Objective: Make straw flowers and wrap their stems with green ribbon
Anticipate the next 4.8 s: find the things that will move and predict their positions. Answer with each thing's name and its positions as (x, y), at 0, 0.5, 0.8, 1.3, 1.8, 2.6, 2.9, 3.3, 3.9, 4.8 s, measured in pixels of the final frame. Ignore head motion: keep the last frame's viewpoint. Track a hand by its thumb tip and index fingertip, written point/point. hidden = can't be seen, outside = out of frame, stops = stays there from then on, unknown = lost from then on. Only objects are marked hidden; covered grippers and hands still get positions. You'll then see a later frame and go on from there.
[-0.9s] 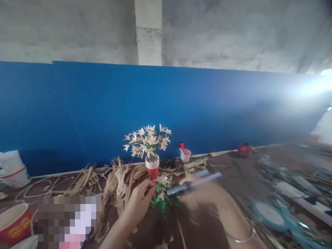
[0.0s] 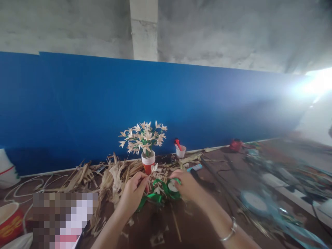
black hot glue gun: (188, 180) (196, 179) stops
small white straw flower: (154, 169) (141, 162) (140, 161) (145, 163) (146, 165) (149, 166) (151, 168) (153, 168) (151, 170) (150, 169)
green ribbon: (165, 188) (157, 181) (157, 183) (157, 186) (157, 185) (156, 186) (157, 190) (157, 190) (156, 189) (155, 191)
left hand: (149, 177)/(149, 185) (140, 170)/(142, 173) (141, 171)/(141, 173) (146, 173)/(147, 176) (147, 174)/(148, 176) (153, 175)/(151, 181) (154, 176)/(153, 183) (154, 175)/(152, 183) (150, 173)/(150, 186) (148, 173)/(151, 181)
right hand: (177, 182)/(171, 180) (154, 172)/(154, 176) (154, 185)/(153, 185) (155, 180)/(151, 177) (155, 173)/(155, 174) (154, 172)/(158, 176) (153, 173)/(157, 177) (153, 173)/(157, 177) (152, 174)/(152, 178) (151, 175)/(149, 179)

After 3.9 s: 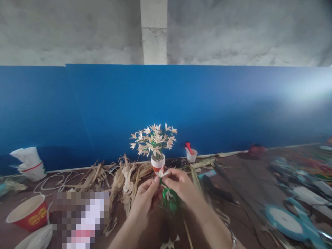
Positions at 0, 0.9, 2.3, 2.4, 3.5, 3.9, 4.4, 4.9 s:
small white straw flower: (161, 174) (159, 172) (158, 175) (157, 175) (154, 173) stops
green ribbon: (167, 194) (165, 196) (165, 199) (164, 199) (163, 198) (159, 187) (162, 192) (162, 194)
left hand: (160, 177)/(159, 190) (158, 176)/(161, 184) (160, 178)/(159, 184) (160, 177)/(158, 184) (158, 178)/(155, 183) (158, 179)/(158, 182) (159, 178)/(156, 182) (158, 178)/(156, 184)
right hand: (162, 178)/(162, 182) (160, 179)/(159, 182) (160, 186)/(161, 183) (160, 185)/(162, 185) (158, 182)/(160, 184) (160, 183)/(158, 184) stops

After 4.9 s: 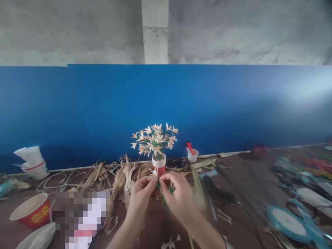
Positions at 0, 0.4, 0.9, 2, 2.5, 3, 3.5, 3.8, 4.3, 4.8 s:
green ribbon: (163, 194) (164, 195) (159, 186) (163, 187) (159, 188) (160, 186) (162, 190) (160, 187) (165, 196) (164, 191)
right hand: (163, 182)/(161, 184) (160, 179)/(160, 185) (161, 184)/(161, 191) (160, 185)/(158, 183) (160, 180)/(159, 187) (163, 180)/(163, 182) (164, 180)/(163, 185) (164, 182)/(162, 187) (162, 176)/(161, 187) (162, 180)/(165, 187)

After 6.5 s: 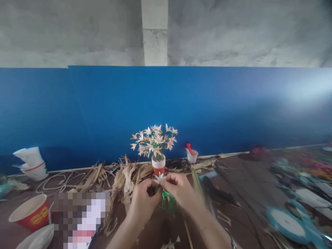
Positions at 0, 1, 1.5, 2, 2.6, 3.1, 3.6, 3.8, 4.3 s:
left hand: (159, 189)/(159, 193) (165, 189)/(162, 198) (167, 194)/(162, 201) (167, 195)/(160, 197) (166, 189)/(162, 194) (166, 190)/(160, 194) (164, 190)/(159, 195) (163, 189)/(159, 194) (166, 189)/(160, 193)
right hand: (160, 181)/(162, 188) (164, 188)/(169, 191) (163, 190)/(167, 192) (160, 190)/(165, 194) (158, 184)/(164, 188) (159, 185)/(160, 189) (157, 184)/(164, 189) (157, 186)/(161, 190) (159, 186)/(159, 188)

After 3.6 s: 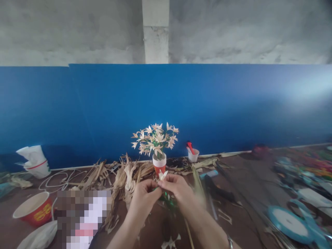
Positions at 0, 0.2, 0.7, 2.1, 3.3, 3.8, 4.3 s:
right hand: (158, 183)/(165, 187) (158, 184)/(162, 188) (159, 184)/(160, 187) (162, 185)/(166, 188) (162, 188)/(165, 190) (159, 184)/(165, 188) (160, 183)/(165, 187)

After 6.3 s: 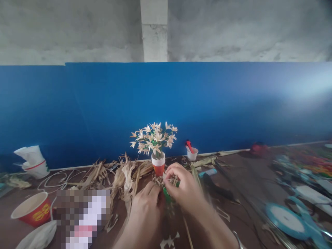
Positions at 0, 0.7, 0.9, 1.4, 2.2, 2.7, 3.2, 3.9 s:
small white straw flower: (164, 178) (162, 171) (163, 172) (166, 176) (163, 178) (162, 180) (164, 178) (166, 178)
left hand: (158, 192)/(162, 197) (162, 183)/(161, 190) (164, 185)/(160, 191) (166, 191)/(160, 194) (167, 192)/(159, 198) (167, 191)/(159, 198) (167, 194)/(159, 201) (167, 195)/(161, 200)
right hand: (168, 180)/(169, 183) (170, 170)/(166, 172) (165, 183)/(162, 182) (165, 186)/(165, 186) (162, 188)/(165, 190) (160, 189)/(166, 190) (159, 188)/(166, 190) (163, 190)/(166, 192)

